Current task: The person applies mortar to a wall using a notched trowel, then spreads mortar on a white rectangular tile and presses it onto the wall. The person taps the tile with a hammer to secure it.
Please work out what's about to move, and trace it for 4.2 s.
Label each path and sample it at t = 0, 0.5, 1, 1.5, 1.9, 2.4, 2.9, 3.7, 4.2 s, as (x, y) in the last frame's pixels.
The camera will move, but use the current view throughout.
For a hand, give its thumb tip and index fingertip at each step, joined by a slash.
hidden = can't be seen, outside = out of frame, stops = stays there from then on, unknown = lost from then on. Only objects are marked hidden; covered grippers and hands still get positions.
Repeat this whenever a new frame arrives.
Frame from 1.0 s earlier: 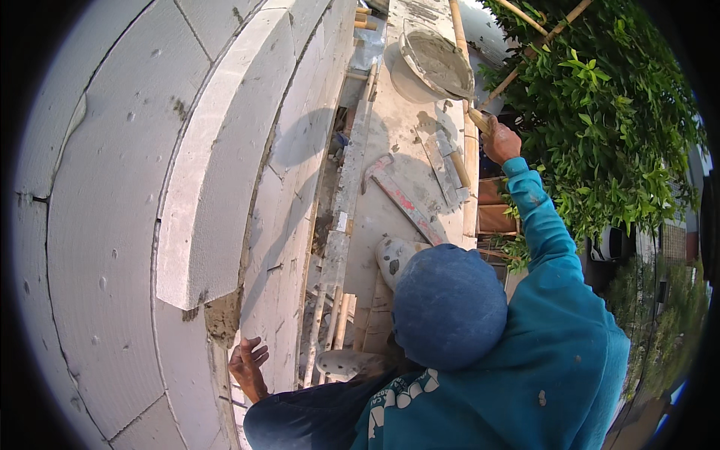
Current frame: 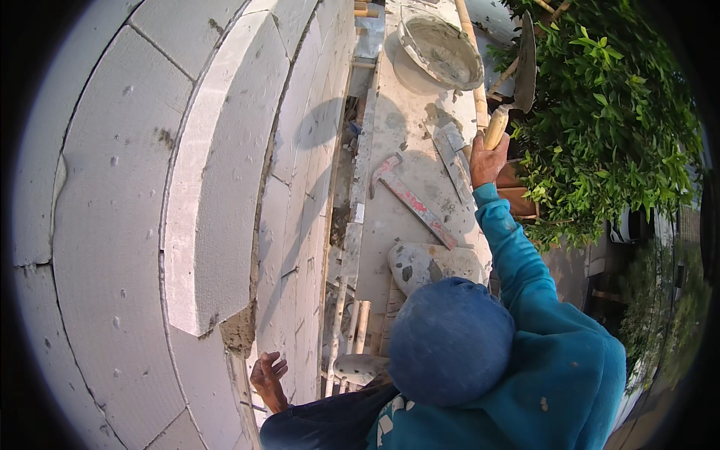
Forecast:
steel trowel with wooden handle: (514, 96) (413, 10) outside outside (538, 58) (572, 167) (521, 190) (433, 175) (369, 343)
grey-white mortar bucket: (436, 56) (436, 56) (436, 56) (446, 105) (452, 217) (447, 288) (443, 302) (434, 331) (434, 331)
left hand: (263, 356)/(275, 357) (267, 357)/(281, 360) (303, 363)/(316, 366) outside unknown
right hand: (477, 134)/(491, 130) (398, 19)/(405, 20) outside (510, 26)/(512, 33) (519, 133)/(523, 139) (528, 227)/(523, 226) (497, 237)/(503, 229) (488, 229)/(488, 218) (468, 370)/(460, 343)

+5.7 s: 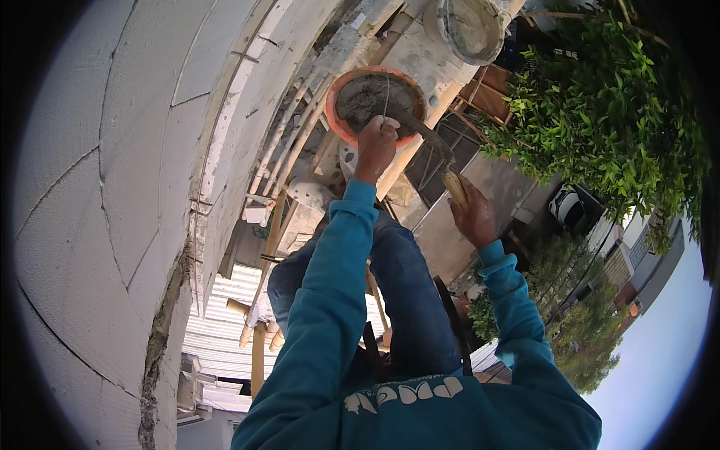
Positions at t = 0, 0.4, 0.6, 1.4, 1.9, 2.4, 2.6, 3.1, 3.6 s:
steel trowel with wooden handle: (440, 151) (437, 116) (434, 107) (414, 135) (414, 140) (390, 139) (400, 141) (395, 158) (312, 34)
orange mortar bucket: (376, 107) (382, 109) (383, 110) (383, 108) (393, 121) (385, 111) (386, 112) stops
left hand: (392, 122)/(398, 130) (348, 107)/(338, 102) (347, 106)/(343, 101) (357, 88)/(364, 76) (378, 102)/(384, 89) (346, 97)/(359, 84) (341, 103)/(351, 88) (279, 100)/(293, 81) (125, 313)/(86, 278)
right hand: (452, 201)/(462, 179) (448, 152)/(454, 131) (444, 135)/(446, 124) (440, 172)/(439, 157) (411, 173)/(419, 151) (398, 160)/(397, 159) (402, 163)/(401, 162) (391, 176)/(390, 173) (266, 59)/(290, 43)

